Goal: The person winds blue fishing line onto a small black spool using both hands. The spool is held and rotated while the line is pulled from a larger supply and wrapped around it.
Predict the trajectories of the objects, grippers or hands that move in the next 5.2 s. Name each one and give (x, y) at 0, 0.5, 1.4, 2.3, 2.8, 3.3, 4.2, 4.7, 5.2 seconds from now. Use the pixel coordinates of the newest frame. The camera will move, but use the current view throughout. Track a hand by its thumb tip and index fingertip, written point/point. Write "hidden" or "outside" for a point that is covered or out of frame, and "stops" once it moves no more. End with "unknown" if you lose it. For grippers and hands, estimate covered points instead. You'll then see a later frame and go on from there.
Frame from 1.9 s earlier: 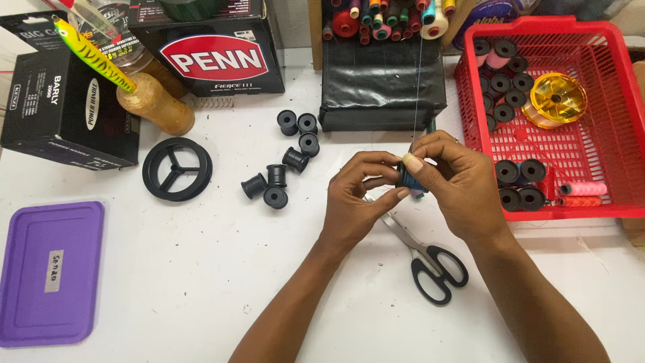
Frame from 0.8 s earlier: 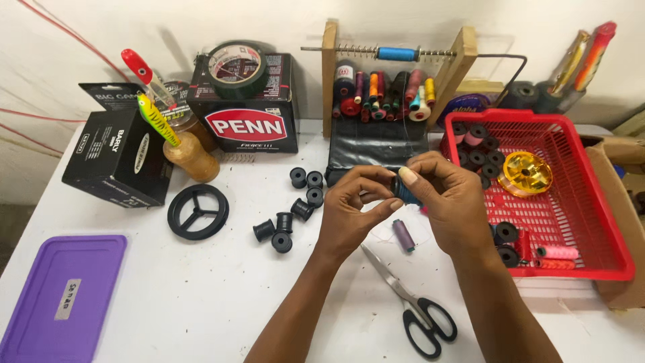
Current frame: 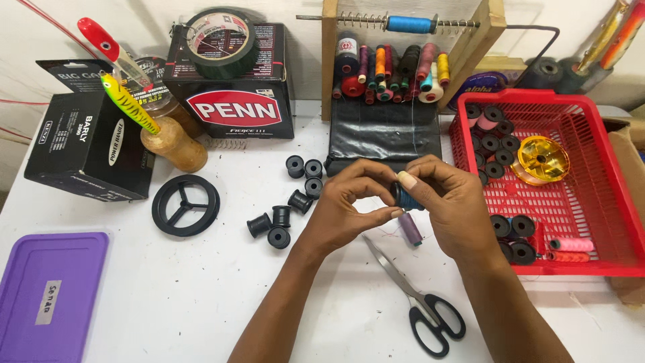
left hand: (402, 213)/(393, 202) (406, 230)/(396, 210) (408, 219)/(400, 210) (408, 218)/(402, 212) (410, 217)/(401, 211) (411, 221)/(402, 212) (412, 222)/(403, 210) stops

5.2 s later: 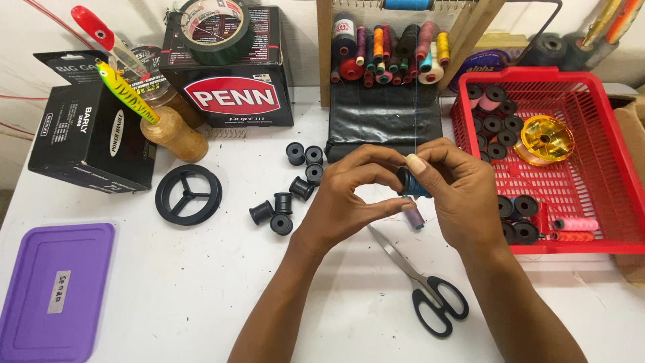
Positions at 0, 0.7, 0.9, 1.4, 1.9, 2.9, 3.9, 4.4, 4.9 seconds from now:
left hand: (414, 204)/(402, 190) (411, 197)/(402, 191) (410, 196)/(405, 191) (408, 195)/(402, 189) (411, 199)/(401, 194) (412, 198)/(403, 196) (412, 200)/(403, 194) (418, 206)/(406, 189) (413, 199)/(411, 166)

